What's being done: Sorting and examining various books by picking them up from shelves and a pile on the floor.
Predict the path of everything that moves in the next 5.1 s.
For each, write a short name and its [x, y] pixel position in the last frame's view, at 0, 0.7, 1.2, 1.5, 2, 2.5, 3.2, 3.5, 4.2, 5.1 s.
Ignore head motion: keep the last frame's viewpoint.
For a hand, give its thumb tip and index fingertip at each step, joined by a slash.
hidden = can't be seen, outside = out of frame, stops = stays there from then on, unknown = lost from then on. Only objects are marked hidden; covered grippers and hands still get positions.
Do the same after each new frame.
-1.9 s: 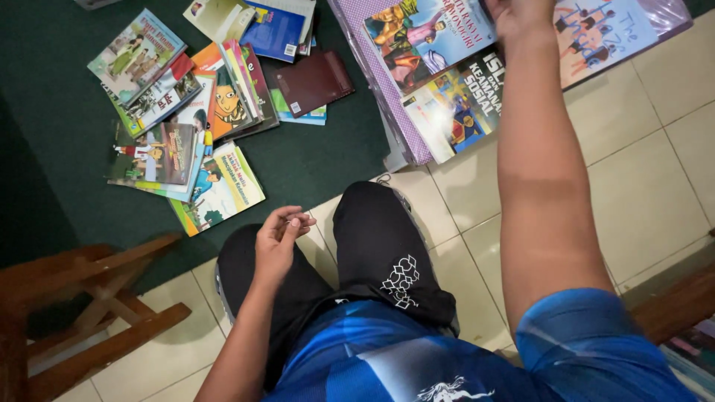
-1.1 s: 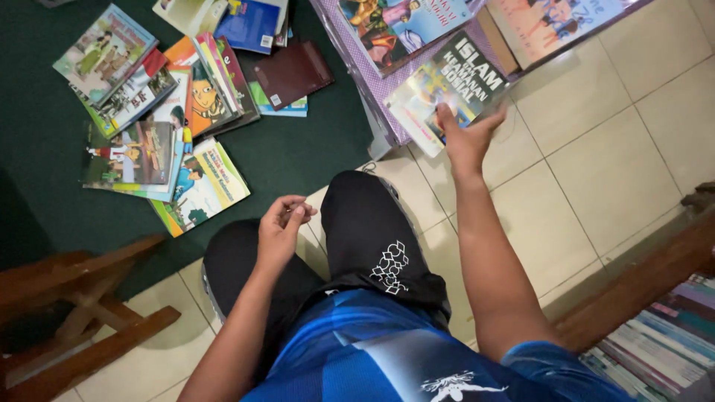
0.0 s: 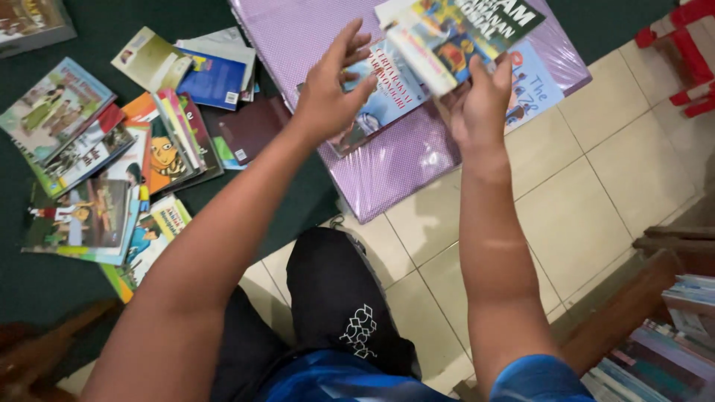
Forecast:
Islam dan Keamanan Sosial book: [460, 31] [433, 20] hidden hidden hidden hidden [435, 61] stops
green-yellow Akhlak Mulia book: [151, 246] [151, 246] [151, 246] [147, 246] [159, 240] [160, 234] [253, 259] [267, 280] [245, 298] [226, 315]
left hand: [370, 85]/[357, 26] [244, 135]/[233, 99] [126, 278]/[108, 266] [142, 287]/[116, 289] [161, 290]/[147, 287] [177, 300]/[161, 291] [226, 305]/[205, 281] [241, 321]/[227, 297] [217, 341]/[194, 318] [201, 349]/[178, 323]
right hand: [474, 60]/[484, 45] [435, 51]/[458, 21] [197, 175]/[177, 148] [188, 249]/[183, 226] [199, 238]/[209, 231] [174, 252]/[186, 232] [296, 260]/[297, 241] [317, 282]/[316, 262] [311, 290]/[303, 271] [297, 294]/[289, 274]

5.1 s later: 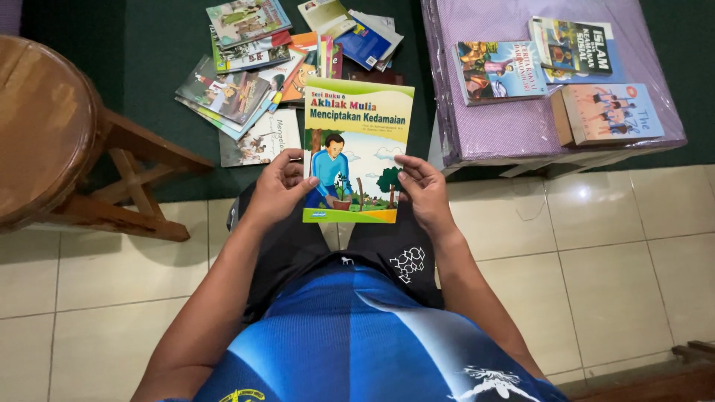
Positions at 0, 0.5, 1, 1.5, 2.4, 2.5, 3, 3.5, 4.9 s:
green-yellow Akhlak Mulia book: [356, 152] [356, 153] [354, 148] [406, 106] [587, 49] [584, 49] [577, 48] stops
left hand: [314, 180]/[307, 155] [315, 183]/[306, 159] [316, 177]/[308, 156] [319, 169]/[311, 145] [362, 160]/[363, 136] [362, 162]/[362, 140] [308, 156]/[305, 143] [255, 157]/[214, 158] [267, 153]/[211, 161]
right hand: [399, 175]/[400, 157] [400, 177]/[399, 165] [394, 185]/[400, 152] [429, 162]/[451, 135] [569, 64]/[580, 66] [551, 67]/[584, 67] [359, 119]/[355, 83] [343, 149]/[354, 132] [342, 143]/[393, 132]

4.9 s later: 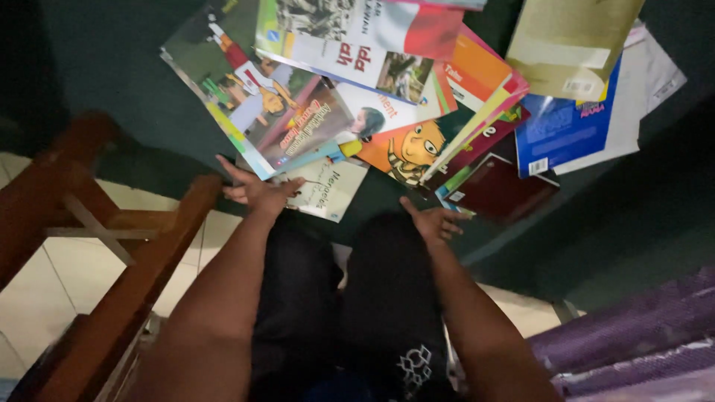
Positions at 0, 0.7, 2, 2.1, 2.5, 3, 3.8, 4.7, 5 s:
white Mengelola Emosi Remaja book: [318, 185] [318, 185] [311, 170] [314, 174] [340, 231] outside outside outside outside
left hand: [298, 177]/[218, 162] [255, 149]/[221, 151] [254, 195]/[243, 184] [261, 196]/[248, 184] [283, 228]/[267, 202] [321, 393]/[319, 376] outside stops
right hand: [401, 199]/[467, 218] [422, 202]/[449, 189] [351, 185]/[363, 167] [356, 184]/[373, 168] [370, 250]/[384, 231] outside [391, 401]/[406, 396] outside outside

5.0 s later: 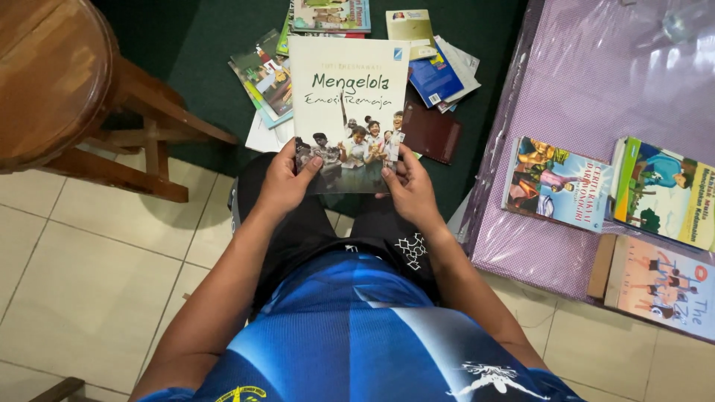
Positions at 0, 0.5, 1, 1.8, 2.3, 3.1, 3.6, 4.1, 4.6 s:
white Mengelola Emosi Remaja book: [347, 115] [347, 114] [381, 113] [382, 127] [401, 142] [477, 242] [518, 252] [531, 233] [536, 232]
left hand: [320, 159]/[317, 141] [326, 161]/[319, 146] [369, 189]/[367, 156] [330, 176]/[324, 136] [343, 182]/[357, 156] [428, 230]/[435, 201] [463, 252]/[492, 202] [468, 223]/[494, 179] [475, 229]/[497, 182]
right hand: [386, 169]/[390, 141] [378, 172]/[403, 132] [394, 163]/[398, 140] [417, 153]/[423, 127] [393, 171]/[407, 138] [540, 279]/[552, 249] [576, 288]/[578, 282] [573, 265]/[592, 258] [584, 263]/[597, 256]

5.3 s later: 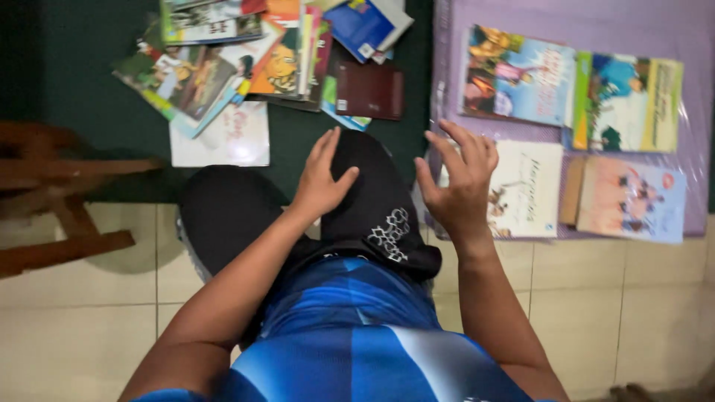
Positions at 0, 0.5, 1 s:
left hand: [356, 174]/[338, 129] [223, 144]/[190, 122] [218, 142]/[188, 122]
right hand: [414, 157]/[427, 133] [264, 125]/[249, 100] [240, 95]/[226, 77]

